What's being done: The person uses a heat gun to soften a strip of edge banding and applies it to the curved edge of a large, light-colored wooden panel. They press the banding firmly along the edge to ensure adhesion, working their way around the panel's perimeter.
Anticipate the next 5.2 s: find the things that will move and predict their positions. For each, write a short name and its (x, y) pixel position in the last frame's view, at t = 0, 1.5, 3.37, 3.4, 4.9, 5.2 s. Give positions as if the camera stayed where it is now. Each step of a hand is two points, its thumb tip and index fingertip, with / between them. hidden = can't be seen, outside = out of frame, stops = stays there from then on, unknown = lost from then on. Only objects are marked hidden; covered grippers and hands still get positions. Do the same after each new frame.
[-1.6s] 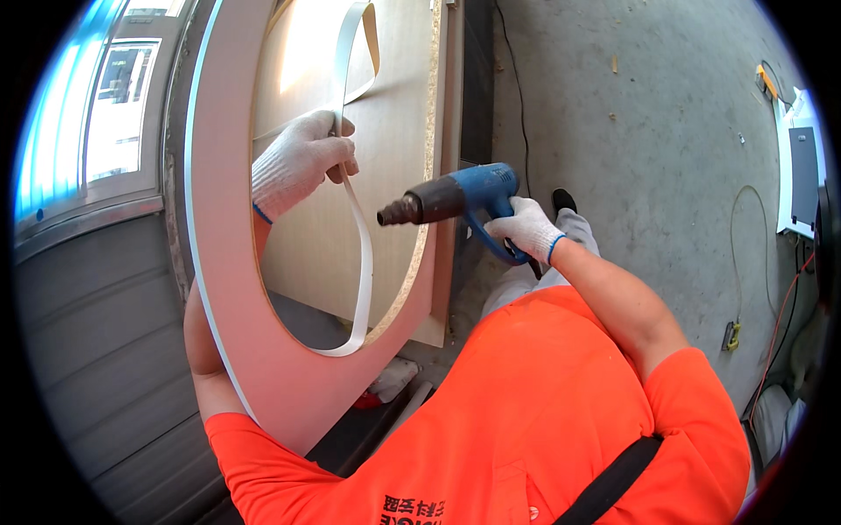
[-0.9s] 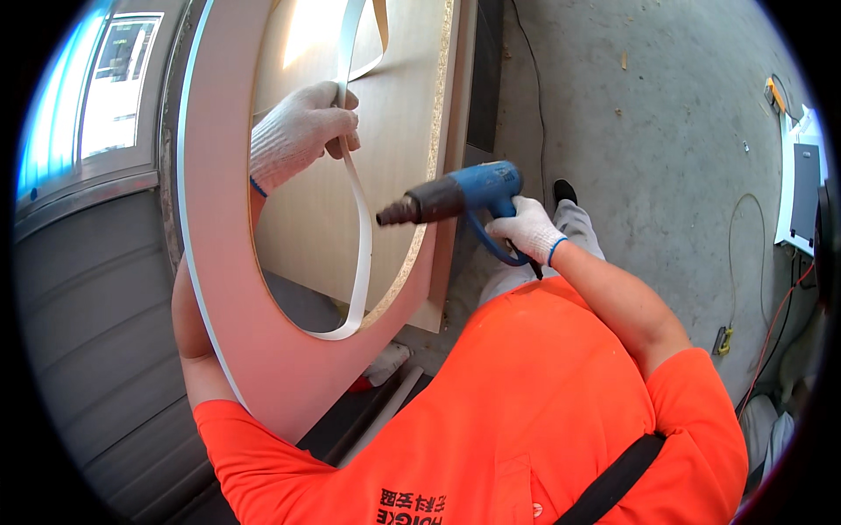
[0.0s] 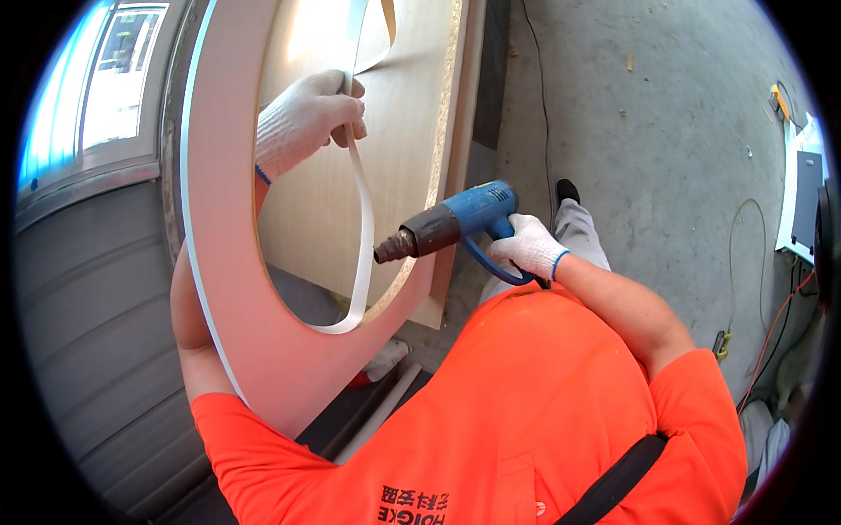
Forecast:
blue heat gun: (463, 217) (467, 185) (467, 178) (466, 182) (465, 197) (467, 184)
left hand: (362, 107)/(358, 101) (363, 93)/(357, 84) (363, 91)/(357, 85) stops
right hand: (491, 254)/(500, 245) (490, 226)/(496, 227) (493, 219)/(499, 217) (492, 223)/(498, 220) (494, 236)/(497, 229) (493, 227)/(498, 224)

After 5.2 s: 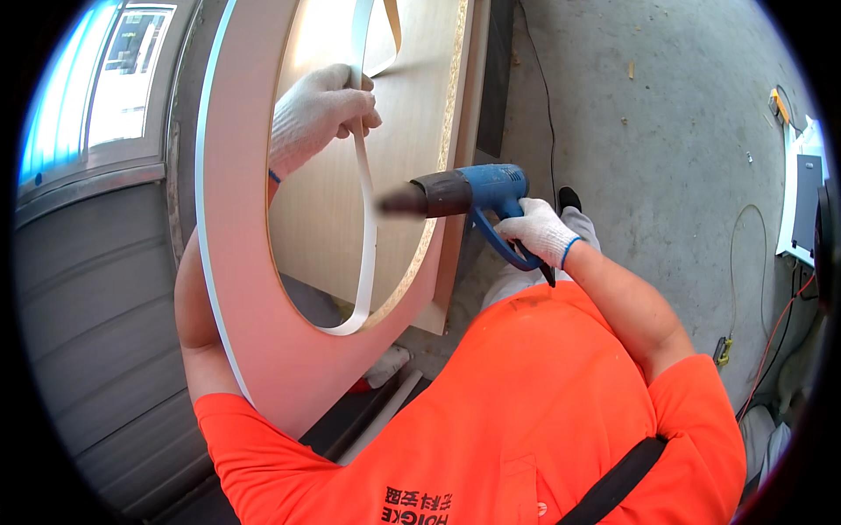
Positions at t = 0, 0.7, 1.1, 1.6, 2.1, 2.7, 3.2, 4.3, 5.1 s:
blue heat gun: (472, 189) (445, 250) (445, 249) (456, 216) (472, 166) (471, 163) (471, 157) (472, 181) (467, 186)
right hand: (497, 232)/(503, 229) (480, 282)/(489, 274) (480, 282)/(489, 272) (485, 252)/(490, 249) (494, 206)/(497, 208) (495, 203)/(501, 205) (493, 199)/(499, 200) (498, 221)/(504, 216) (491, 228)/(494, 227)

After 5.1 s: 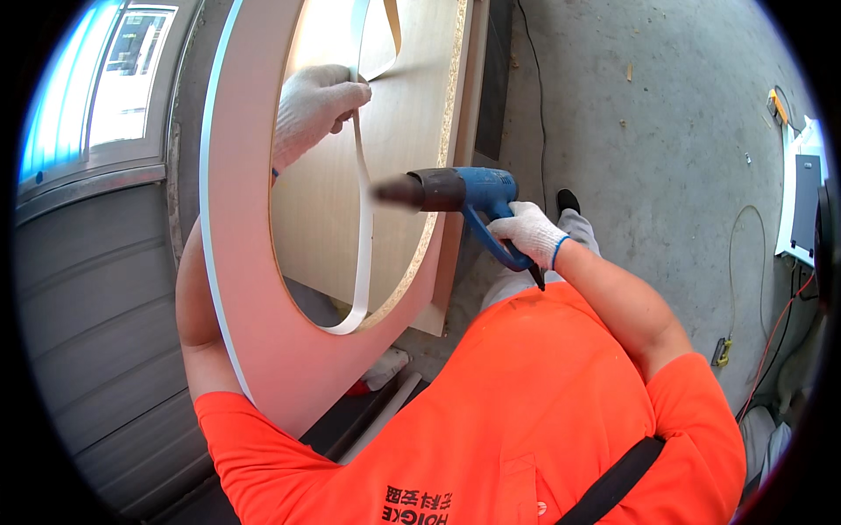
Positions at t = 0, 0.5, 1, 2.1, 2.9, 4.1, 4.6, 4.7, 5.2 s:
blue heat gun: (465, 189) (443, 256) (440, 274) (460, 197) (463, 199) (463, 231) (446, 261) (447, 264) (451, 239)
left hand: (369, 88)/(364, 96) (362, 81)/(362, 91) (363, 80)/(360, 91) (362, 79)/(359, 88) (370, 86)/(364, 99) (372, 83)/(364, 96) (358, 71)/(348, 87) stops
right hand: (488, 230)/(492, 230) (481, 286)/(487, 281) (478, 301)/(484, 298) (485, 232)/(486, 235) (494, 237)/(501, 236) (507, 258)/(517, 240) (486, 292)/(494, 285) (486, 292)/(494, 287) (487, 273)/(495, 273)

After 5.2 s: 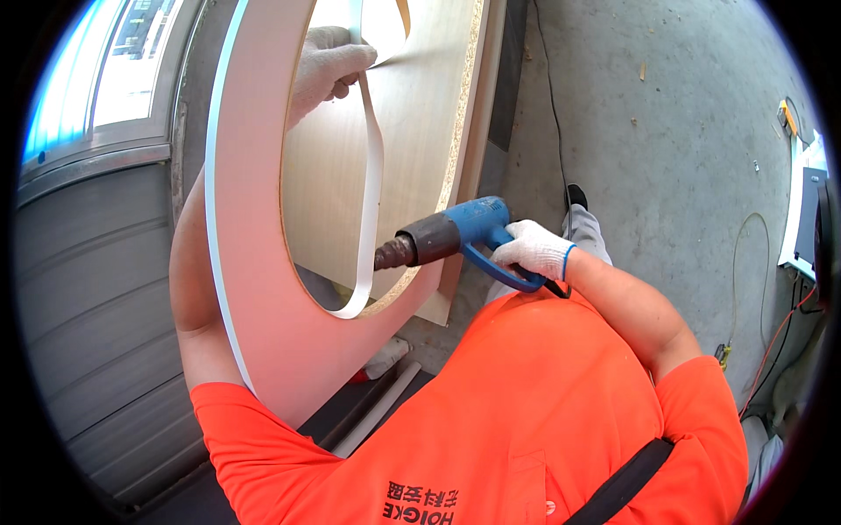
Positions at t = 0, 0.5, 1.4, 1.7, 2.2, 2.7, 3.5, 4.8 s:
blue heat gun: (460, 226) (472, 167) (479, 136) (478, 130) (481, 141) (481, 144) (471, 172) (461, 211)
white edge banding strip: (371, 115) (371, 115) (369, 111) (370, 109) (372, 110) (374, 109) (375, 108) (377, 98)
left hand: (375, 49)/(362, 66) (376, 52)/(363, 69) (381, 61)/(363, 73) (385, 61)/(364, 71) (385, 62)/(365, 73) (389, 60)/(368, 71) (387, 59)/(366, 69) (384, 51)/(364, 60)
right hand: (495, 262)/(503, 262) (496, 205)/(499, 209) (505, 174)/(511, 179) (505, 171)/(512, 174) (509, 179)/(516, 182) (509, 184)/(515, 186) (503, 214)/(507, 211) (498, 245)/(503, 243)

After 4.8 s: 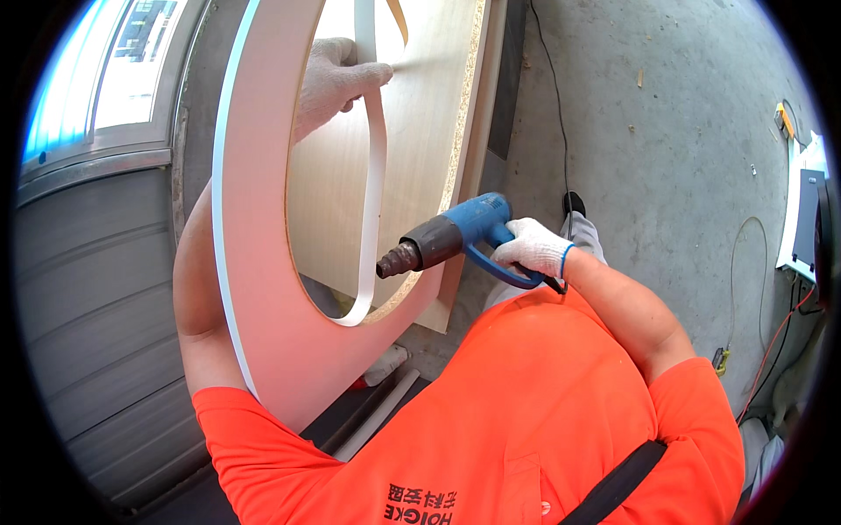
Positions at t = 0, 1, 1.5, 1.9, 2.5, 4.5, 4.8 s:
blue heat gun: (460, 227) (471, 191) (476, 162) (475, 171) (461, 220) (469, 186) (474, 160)
right hand: (495, 261)/(501, 258) (497, 229)/(503, 231) (498, 201)/(499, 202) (499, 208)/(504, 211) (494, 254)/(501, 253) (495, 223)/(501, 224) (497, 200)/(501, 203)

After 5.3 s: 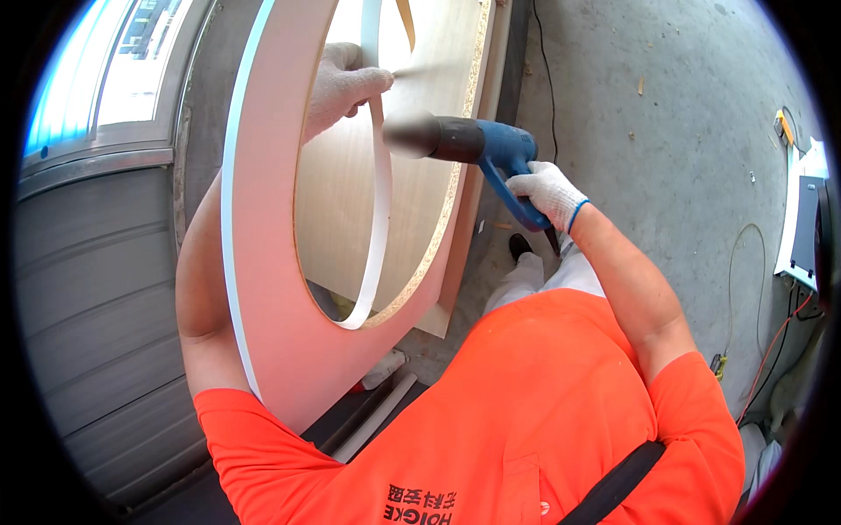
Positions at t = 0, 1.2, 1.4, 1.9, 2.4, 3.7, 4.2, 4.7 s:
blue heat gun: (482, 142) (491, 97) (445, 40) (420, 41) stops
white edge banding strip: (377, 121) (372, 125) (372, 180) (353, 164) (466, 51) (433, 225) (413, 265) (412, 259)
large wooden panel with oval cutout: (264, 186) (292, 166) (342, 129) (420, 91) (370, 154) (330, 236) (307, 270) (304, 268)
left hand: (386, 77)/(370, 89) (379, 87)/(364, 93) (370, 107)/(364, 114) (355, 133)/(344, 145) (281, 173)/(258, 135) (449, 205)/(444, 194) stops
right hand: (504, 185)/(511, 189) (531, 113)/(547, 109) (477, 44)/(487, 46) (382, 81)/(370, 59) (414, 308)/(363, 293) (421, 259)/(368, 246) (407, 323)/(346, 298) (397, 319)/(350, 299)

